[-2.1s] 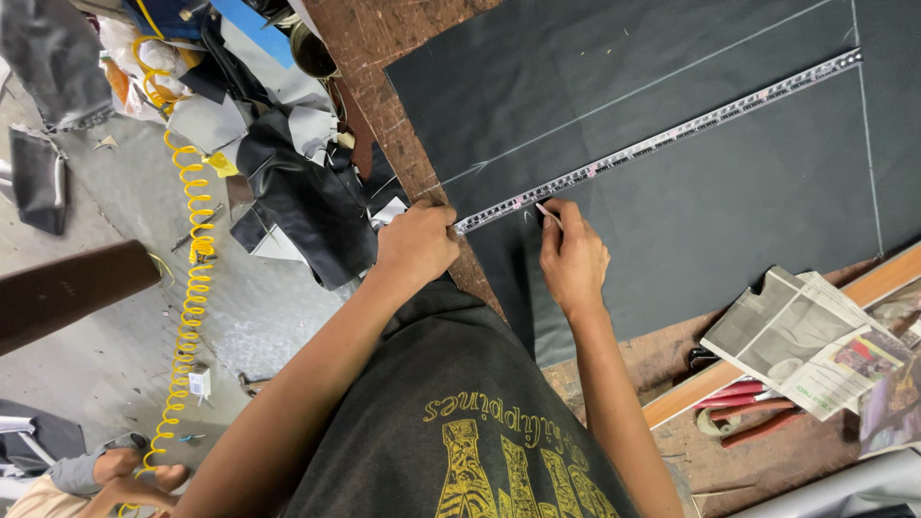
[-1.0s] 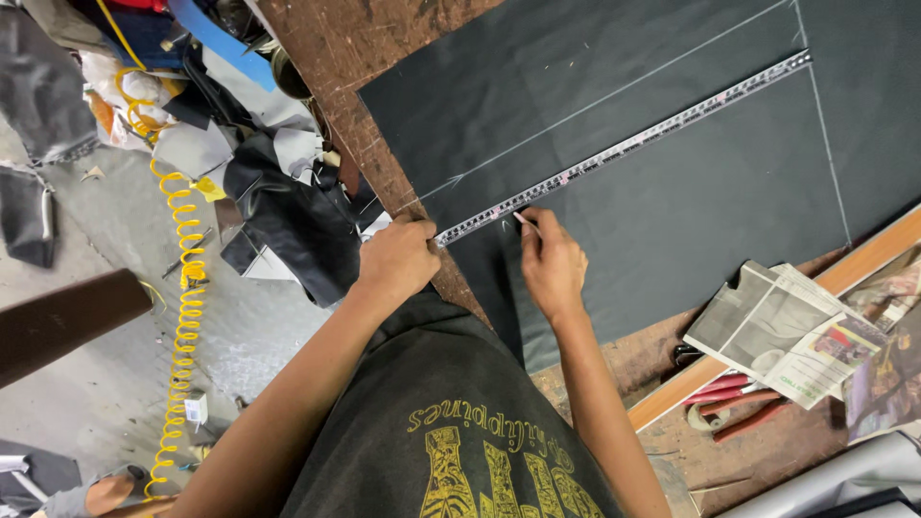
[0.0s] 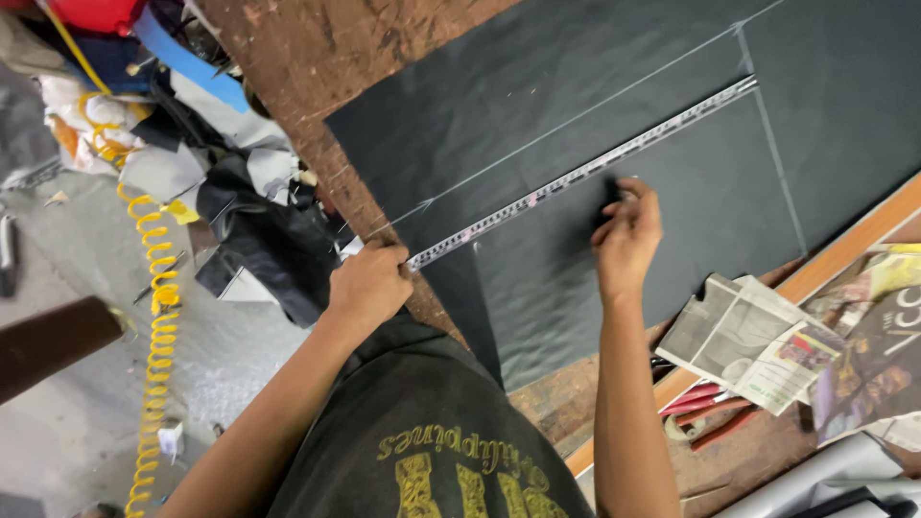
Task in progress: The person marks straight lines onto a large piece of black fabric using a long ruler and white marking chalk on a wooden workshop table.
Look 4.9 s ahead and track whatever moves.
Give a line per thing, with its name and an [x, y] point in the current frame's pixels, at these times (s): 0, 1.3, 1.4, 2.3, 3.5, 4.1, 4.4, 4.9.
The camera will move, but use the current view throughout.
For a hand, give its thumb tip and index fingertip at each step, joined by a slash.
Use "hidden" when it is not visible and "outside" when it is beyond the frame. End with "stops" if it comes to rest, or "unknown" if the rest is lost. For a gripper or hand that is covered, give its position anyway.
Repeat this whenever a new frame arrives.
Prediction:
white chalk pencil: [629, 189] [602, 191] [608, 190] [732, 118] [688, 132] stops
metal tape measure: [586, 170] [575, 163] [570, 178] [563, 173] [567, 183] stops
right hand: [627, 201]/[619, 182] [590, 206]/[602, 176] [601, 196]/[613, 171] [728, 133]/[738, 111] [697, 140]/[688, 125] [687, 134]/[691, 129] stops

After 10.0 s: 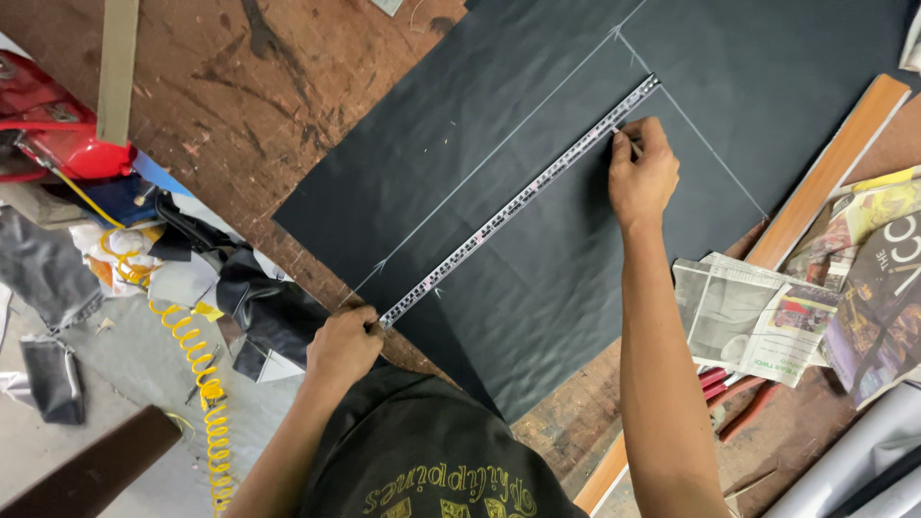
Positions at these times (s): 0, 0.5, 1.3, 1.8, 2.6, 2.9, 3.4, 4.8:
white chalk pencil: [625, 138] [655, 121] [669, 129] [677, 109] [669, 112] [655, 117] [648, 115] [684, 94]
metal tape measure: [521, 200] [536, 178] [543, 175] [544, 173] [536, 176] [524, 186] [525, 187] [544, 149]
left hand: [378, 328]/[378, 320] [376, 320]/[380, 312] [378, 320]/[382, 311] [376, 319]/[380, 308] [376, 315]/[380, 306] [377, 314]/[379, 311] [385, 317]/[384, 312] [379, 291]/[382, 285]
right hand: [621, 132]/[628, 132] [662, 127]/[662, 120] [669, 148]/[673, 116] [665, 152]/[650, 123] [640, 134]/[647, 118] [604, 133]/[639, 104] [573, 141]/[637, 95] [635, 117]/[665, 84]

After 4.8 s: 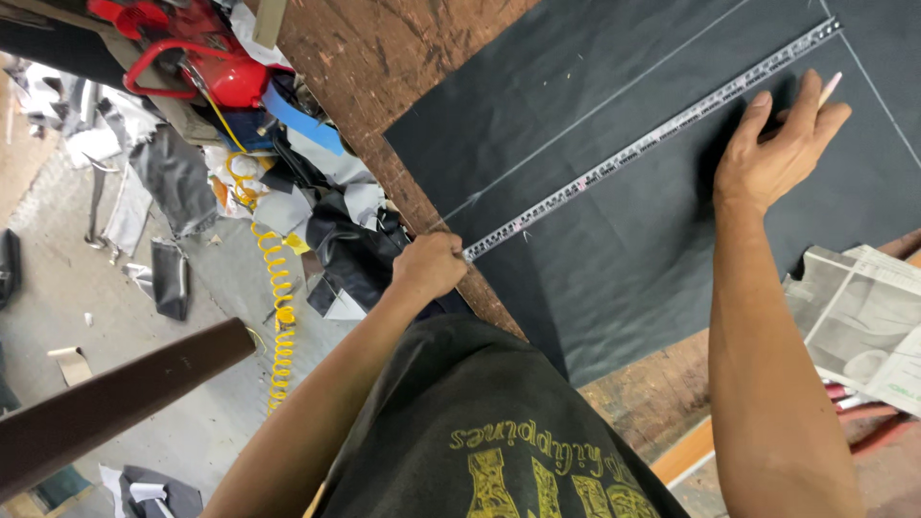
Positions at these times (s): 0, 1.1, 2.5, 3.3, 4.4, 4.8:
metal tape measure: [652, 138] [645, 143] [651, 142] [650, 140] [640, 154] [644, 155]
right hand: [763, 113]/[806, 78] [766, 104]/[800, 77] [773, 119]/[801, 84] [771, 111]/[790, 85] [764, 115]/[784, 96] [776, 115]/[797, 97]

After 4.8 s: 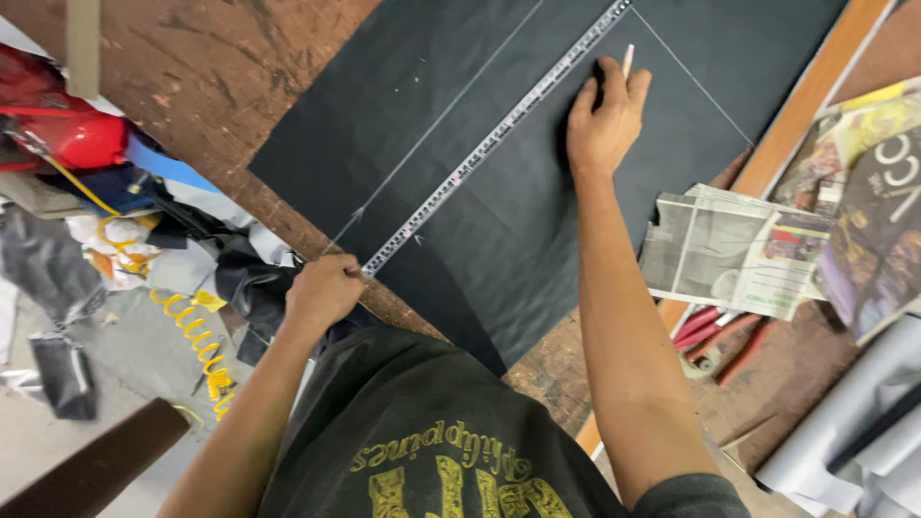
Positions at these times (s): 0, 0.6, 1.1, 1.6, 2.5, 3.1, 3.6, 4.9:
white chalk pencil: [627, 60] [617, 57] [620, 64] [615, 71] [615, 72] [613, 74] [620, 71] [626, 63]
right hand: [594, 80]/[605, 61] [585, 85]/[590, 64] [589, 87]/[594, 67] [582, 90]/[592, 73] [583, 92]/[589, 76] [583, 93]/[591, 78] [585, 90]/[594, 75] [596, 93]/[598, 75]

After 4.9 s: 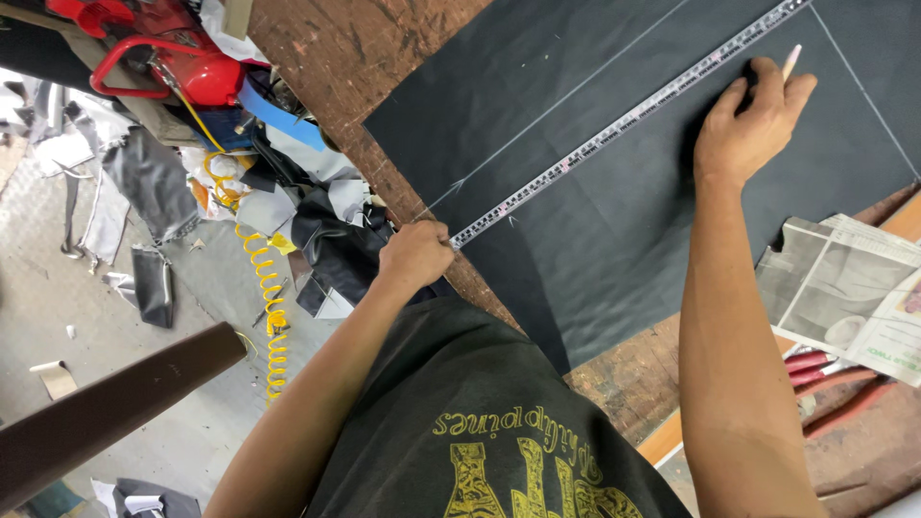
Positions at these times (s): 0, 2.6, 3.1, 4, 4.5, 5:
white chalk pencil: [790, 62] hidden [764, 62] [780, 62] [785, 66] [789, 59]
metal tape measure: [629, 121] [678, 151] [589, 139] [617, 123] stops
left hand: [444, 252]/[450, 249] [500, 254]/[500, 247] [436, 259]/[439, 252] [440, 248]/[444, 242] stops
right hand: [744, 92]/[751, 73] [830, 97]/[818, 98] [725, 75]/[738, 58] [734, 85]/[744, 67] [741, 82]/[752, 65] [743, 81]/[752, 64]

